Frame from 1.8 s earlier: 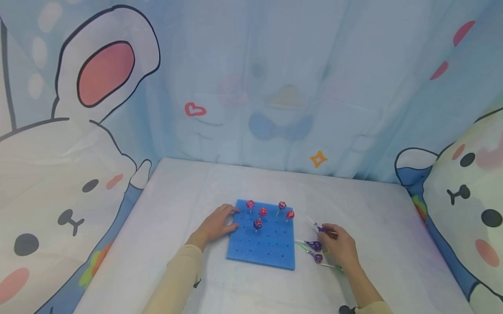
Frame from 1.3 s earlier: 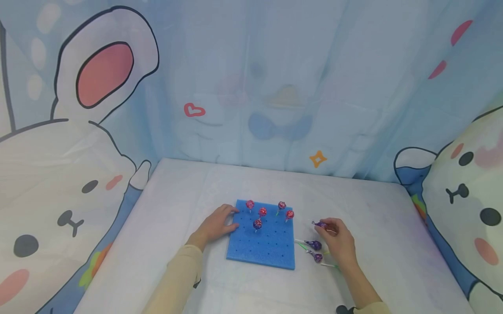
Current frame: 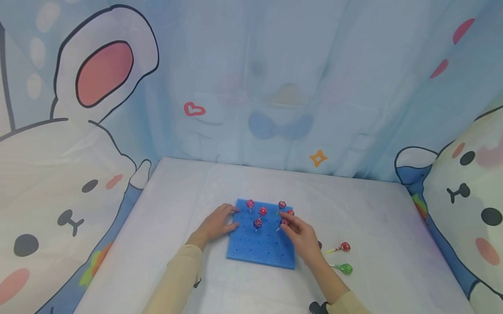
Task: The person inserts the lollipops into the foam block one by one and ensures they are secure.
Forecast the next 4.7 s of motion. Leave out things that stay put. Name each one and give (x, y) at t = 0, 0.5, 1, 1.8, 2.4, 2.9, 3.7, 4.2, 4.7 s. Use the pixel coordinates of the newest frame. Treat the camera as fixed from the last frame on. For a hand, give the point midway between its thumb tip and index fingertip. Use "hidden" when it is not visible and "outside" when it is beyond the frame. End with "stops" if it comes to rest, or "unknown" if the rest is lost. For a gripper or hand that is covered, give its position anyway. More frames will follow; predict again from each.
purple lollipop with white stick: (320, 245) (320, 245) (320, 245) (320, 245) (320, 245) (320, 245) (315, 245) (315, 244) (318, 234)
right hand: (294, 218) (287, 217) (287, 217) (291, 212) (312, 210) (338, 214) (329, 235) (327, 239) (328, 230)

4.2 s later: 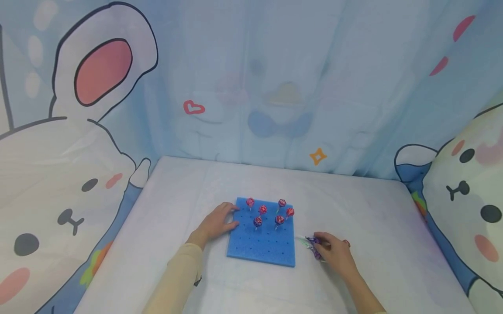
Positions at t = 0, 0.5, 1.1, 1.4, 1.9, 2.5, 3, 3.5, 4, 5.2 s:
purple lollipop with white stick: (315, 242) (318, 232) (315, 227) (309, 223) (297, 219) (293, 220) stops
right hand: (327, 237) (328, 228) (328, 219) (322, 217) (308, 214) (305, 215) (304, 216) (302, 216) (303, 218) (359, 234)

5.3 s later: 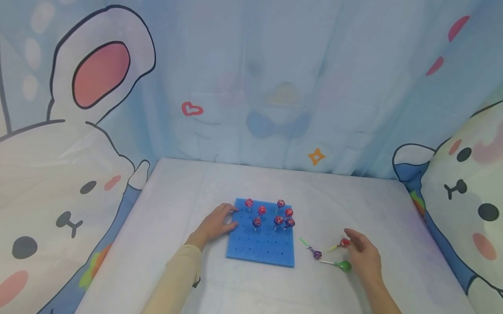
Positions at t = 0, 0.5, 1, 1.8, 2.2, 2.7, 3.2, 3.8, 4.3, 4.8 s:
red lollipop with yellow stick: (344, 242) (343, 244) (342, 235) (323, 229) (308, 233) (300, 235) (298, 236) (292, 236) stops
right hand: (360, 234) (356, 240) (350, 230) (332, 222) (318, 227) (310, 229) (308, 231) (302, 230) (301, 230) (308, 231)

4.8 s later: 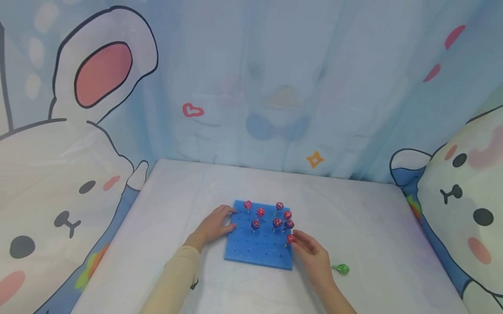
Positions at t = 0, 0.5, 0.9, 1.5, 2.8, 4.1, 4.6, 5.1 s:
green lollipop with white stick: (343, 270) (343, 270) (343, 270) (343, 270) (345, 261) (271, 235) (266, 235) (264, 235)
right hand: (306, 233) (321, 236) (339, 240) (360, 248) (355, 256) (282, 230) (277, 231) (276, 231)

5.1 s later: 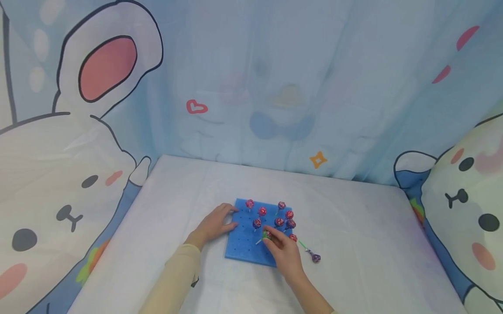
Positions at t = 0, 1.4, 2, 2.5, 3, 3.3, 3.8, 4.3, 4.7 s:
right hand: (277, 230) (274, 229) (274, 229) (275, 229) (283, 225) (304, 217) (330, 229) (329, 249) (328, 252)

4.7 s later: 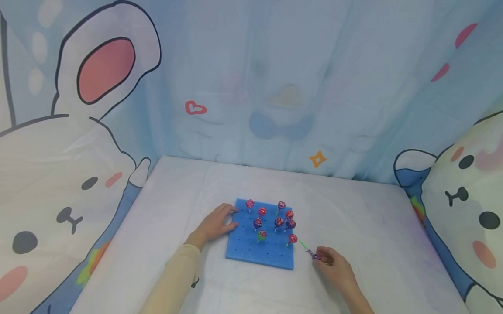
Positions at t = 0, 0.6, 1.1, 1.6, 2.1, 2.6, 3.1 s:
purple lollipop with green stick: (316, 256) (322, 244) (314, 231) (280, 238) (274, 244) (270, 245) hidden
right hand: (328, 252) (333, 239) (324, 225) (291, 233) (284, 239) (281, 239) unknown

